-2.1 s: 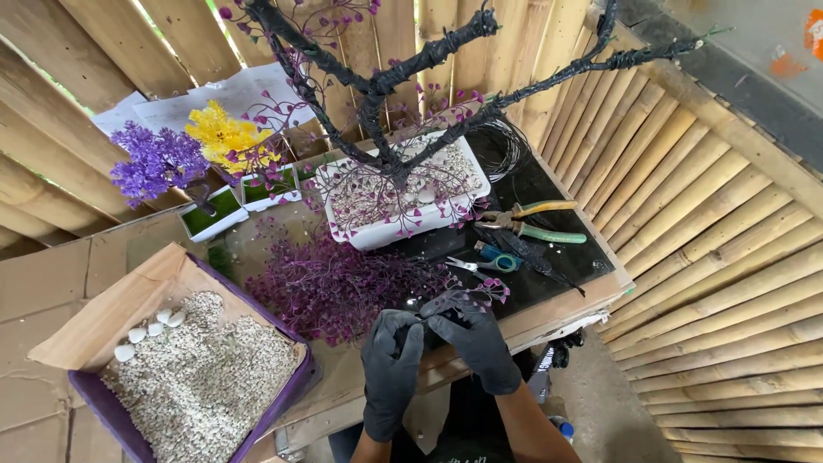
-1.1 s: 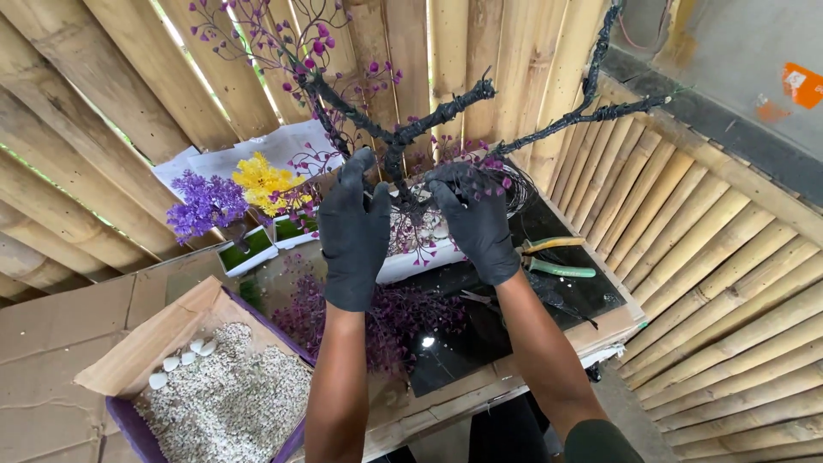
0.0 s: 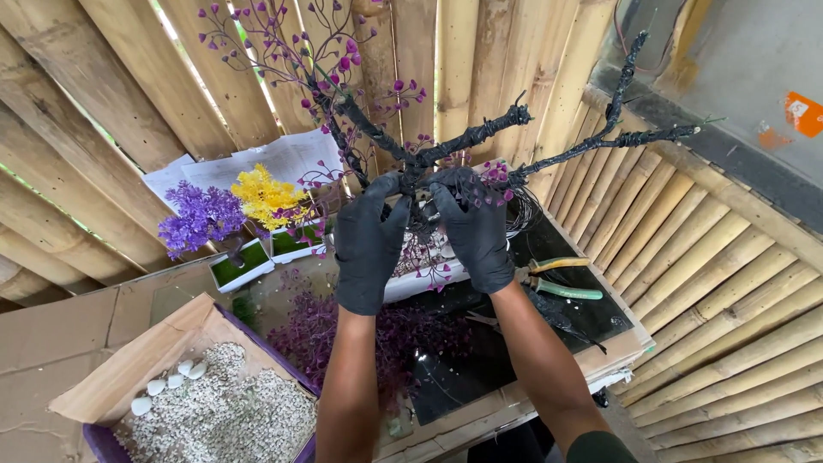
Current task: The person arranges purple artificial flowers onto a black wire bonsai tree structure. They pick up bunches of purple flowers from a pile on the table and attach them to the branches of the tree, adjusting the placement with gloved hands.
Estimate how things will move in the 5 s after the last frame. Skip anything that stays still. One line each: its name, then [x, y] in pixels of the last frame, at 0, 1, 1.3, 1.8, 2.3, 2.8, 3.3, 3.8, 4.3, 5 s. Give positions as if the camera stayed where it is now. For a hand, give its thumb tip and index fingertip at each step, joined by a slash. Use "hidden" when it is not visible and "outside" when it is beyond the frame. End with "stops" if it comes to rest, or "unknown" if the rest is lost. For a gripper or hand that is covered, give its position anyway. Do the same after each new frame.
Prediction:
left hand: [402, 196]/[394, 174] [408, 192]/[390, 174] [410, 193]/[392, 174] [409, 194]/[393, 177] [410, 192]/[394, 176] [405, 189]/[393, 173] [403, 196]/[394, 177] [390, 200]/[387, 171] [418, 267]/[408, 230] [369, 312]/[362, 284]
right hand: [431, 180]/[428, 178] [431, 187]/[423, 187] [429, 186]/[424, 183] [427, 186]/[423, 187] [421, 183]/[417, 197] [426, 180]/[420, 185] [428, 186]/[422, 191] [446, 221]/[442, 197] [457, 318]/[451, 307] [462, 319]/[461, 310]

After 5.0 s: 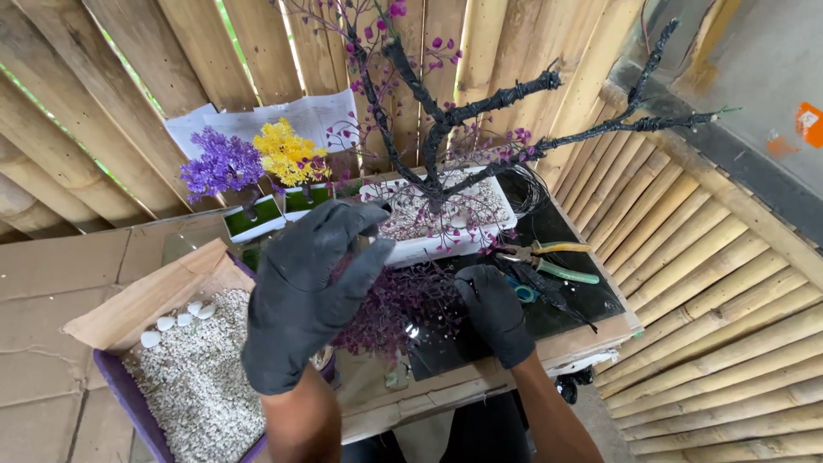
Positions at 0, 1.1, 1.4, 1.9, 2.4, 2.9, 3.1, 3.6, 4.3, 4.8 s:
purple artificial flower sprig: hidden hidden hidden [386, 299] [391, 291] [392, 298] [393, 296] [413, 303] [389, 322] [369, 324]
left hand: [388, 241]/[383, 216] [275, 302]/[280, 297] [320, 299]/[325, 297] [350, 314]/[358, 324] [356, 314]/[361, 337] [353, 317]/[358, 334] [349, 321]/[337, 348] [379, 329]/[381, 326] [353, 348]/[364, 346] [342, 347]/[355, 350]
right hand: [460, 284]/[460, 276] [376, 344]/[364, 319] [380, 334]/[377, 319] [401, 324]/[394, 324] [409, 291]/[408, 274] [402, 317]/[396, 288] [409, 305]/[401, 302] [420, 305]/[413, 296] [412, 276]/[420, 253] [426, 300]/[430, 295]

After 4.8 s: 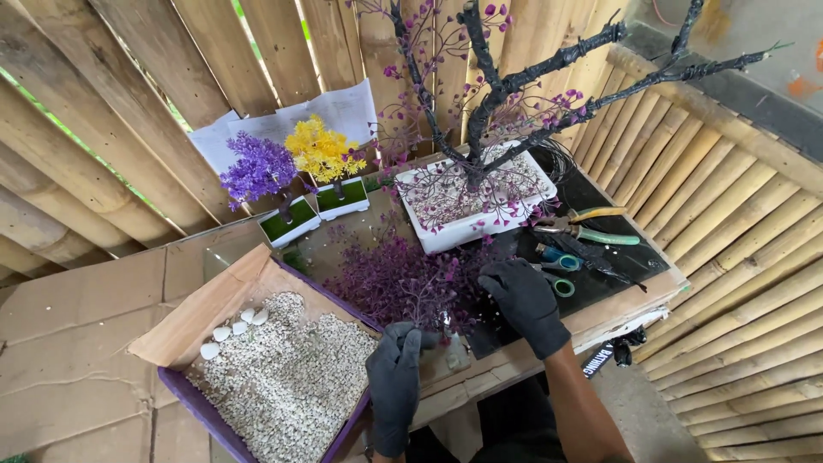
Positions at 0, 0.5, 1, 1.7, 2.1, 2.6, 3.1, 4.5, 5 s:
purple artificial flower sprig: [435, 306] [454, 301] [541, 291] [556, 287] [565, 272] [586, 170] [535, 158] [532, 162] [533, 165]
left hand: [414, 331]/[425, 334] [423, 333]/[427, 323] [489, 322]/[489, 314] [494, 308]/[495, 306] [481, 296]/[484, 302] [478, 163]/[468, 135] [468, 129]/[462, 112] [471, 131]/[446, 113] [472, 127]/[441, 109]
right hand: [481, 278]/[482, 273] [484, 289]/[470, 275] [500, 295]/[495, 292] [517, 295]/[509, 291] [522, 270]/[519, 265] [522, 156]/[536, 147] [540, 142]/[508, 128] [479, 132]/[495, 118] [508, 124]/[499, 123]

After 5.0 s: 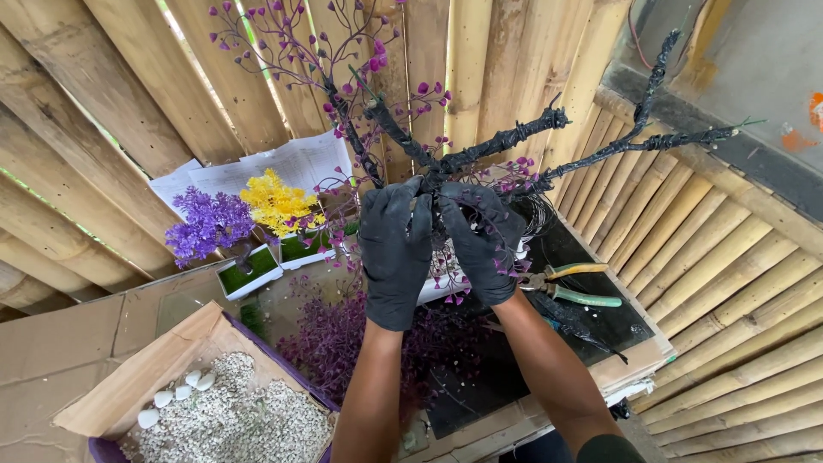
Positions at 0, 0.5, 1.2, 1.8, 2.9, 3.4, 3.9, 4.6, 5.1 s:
purple artificial flower sprig: [491, 239] [499, 237] [556, 231] [499, 231] [475, 246] [483, 240] [485, 236] [497, 230] [494, 230]
left hand: [429, 194]/[396, 175] [432, 197]/[405, 172] [431, 207]/[414, 179] [434, 203]/[397, 176] [426, 209]/[418, 180] [456, 200]/[414, 173] [435, 198]/[420, 175] [459, 202]/[422, 173] [453, 193]/[424, 172]
right hand: [460, 198]/[452, 195] [479, 187]/[462, 186] [527, 178]/[496, 194] [473, 193]/[459, 198] [436, 211]/[452, 184] [449, 202]/[457, 170] [456, 195]/[464, 168] [463, 191]/[472, 171] [454, 194]/[470, 175]

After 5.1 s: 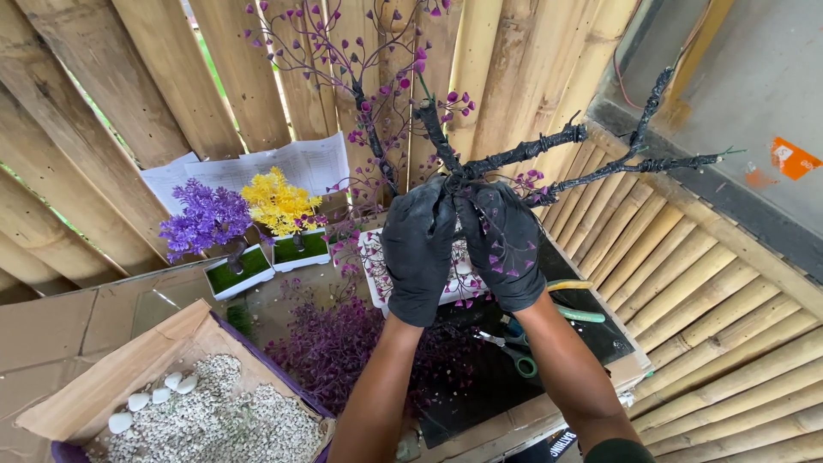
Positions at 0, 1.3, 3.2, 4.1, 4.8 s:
purple artificial flower sprig: [499, 240] [491, 251] [492, 240] [467, 265] [473, 266]
left hand: [461, 202]/[435, 180] [458, 205]/[433, 180] [443, 209]/[436, 183] [453, 202]/[432, 182] [443, 203]/[429, 182]
right hand: [463, 204]/[479, 186] [461, 203]/[483, 185] [520, 202]/[502, 202] [471, 247]/[484, 206] [486, 203]/[459, 191]

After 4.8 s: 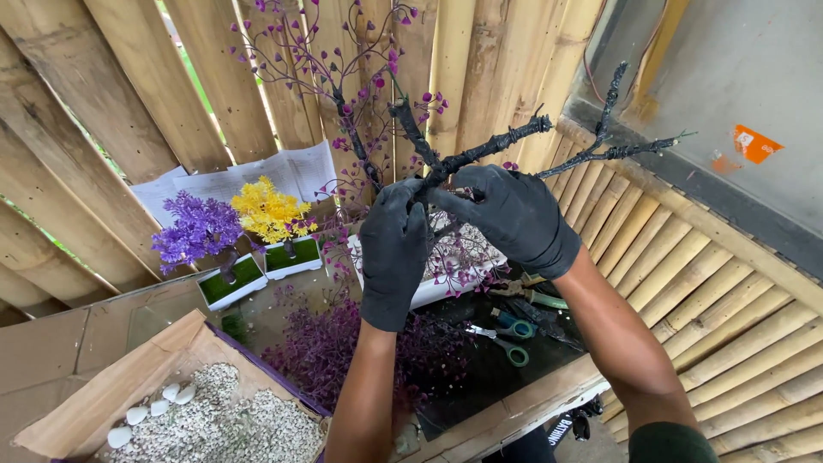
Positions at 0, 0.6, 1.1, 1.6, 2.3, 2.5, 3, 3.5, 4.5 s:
left hand: [425, 199]/[411, 180] [421, 201]/[415, 179] [423, 200]/[413, 178] [421, 200]/[415, 178] [422, 207]/[420, 190] [423, 206]/[415, 185] [436, 199]/[414, 177] [427, 202]/[408, 178] [417, 363]/[412, 347]
right hand: [465, 196]/[438, 186] [443, 202]/[449, 197] [443, 196]/[454, 191] [453, 200]/[451, 179] [487, 225]/[464, 211] [500, 219]/[477, 202] [504, 197]/[491, 170] [546, 239]/[536, 221] [418, 328]/[414, 325]

